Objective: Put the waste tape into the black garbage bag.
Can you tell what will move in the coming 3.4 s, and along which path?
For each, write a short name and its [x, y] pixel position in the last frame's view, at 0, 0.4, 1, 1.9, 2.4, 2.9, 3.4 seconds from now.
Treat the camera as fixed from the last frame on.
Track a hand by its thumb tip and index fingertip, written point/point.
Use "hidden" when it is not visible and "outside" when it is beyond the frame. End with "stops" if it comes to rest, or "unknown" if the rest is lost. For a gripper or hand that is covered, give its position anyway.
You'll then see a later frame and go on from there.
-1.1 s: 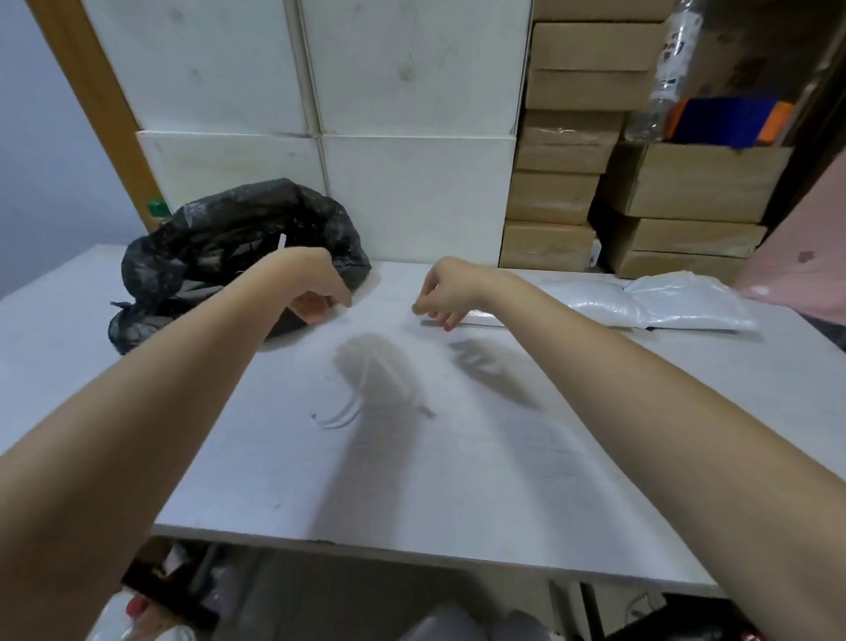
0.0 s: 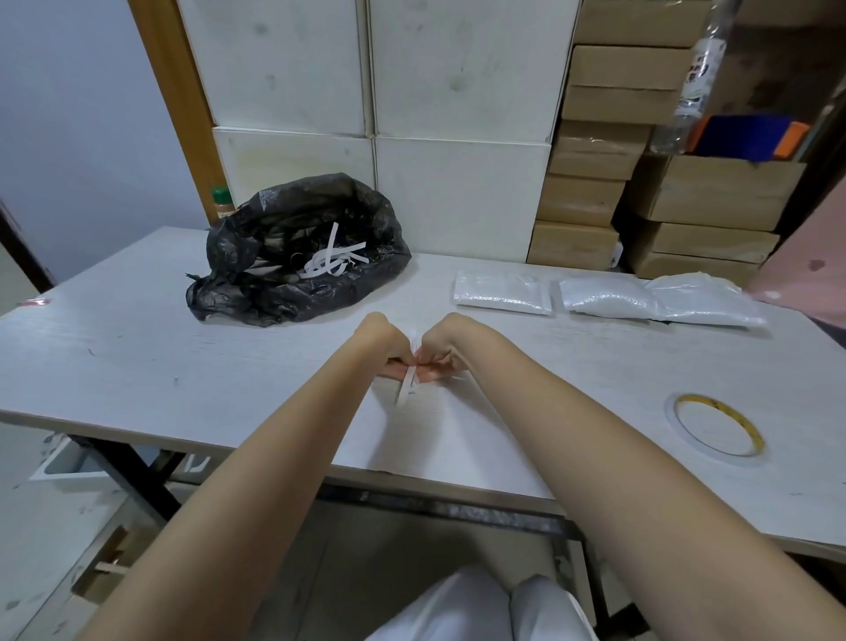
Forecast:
bunch of white tape strips: [410, 377] [399, 376] [382, 272] [341, 247] [330, 257] stops
single white tape strip: hidden hidden [396, 347] [396, 347] [396, 347] [371, 353] [345, 360]
left hand: [410, 367]/[404, 356] [412, 362]/[406, 358] [383, 291]/[379, 286] [325, 235]/[325, 236] [392, 337]/[385, 338] [399, 358]/[400, 356] [373, 373]/[349, 348]
right hand: [423, 360]/[418, 368] [407, 347]/[413, 337] [393, 283]/[389, 279] [355, 225]/[349, 228] [407, 339]/[416, 344] [401, 347]/[398, 355] [403, 352]/[412, 335]

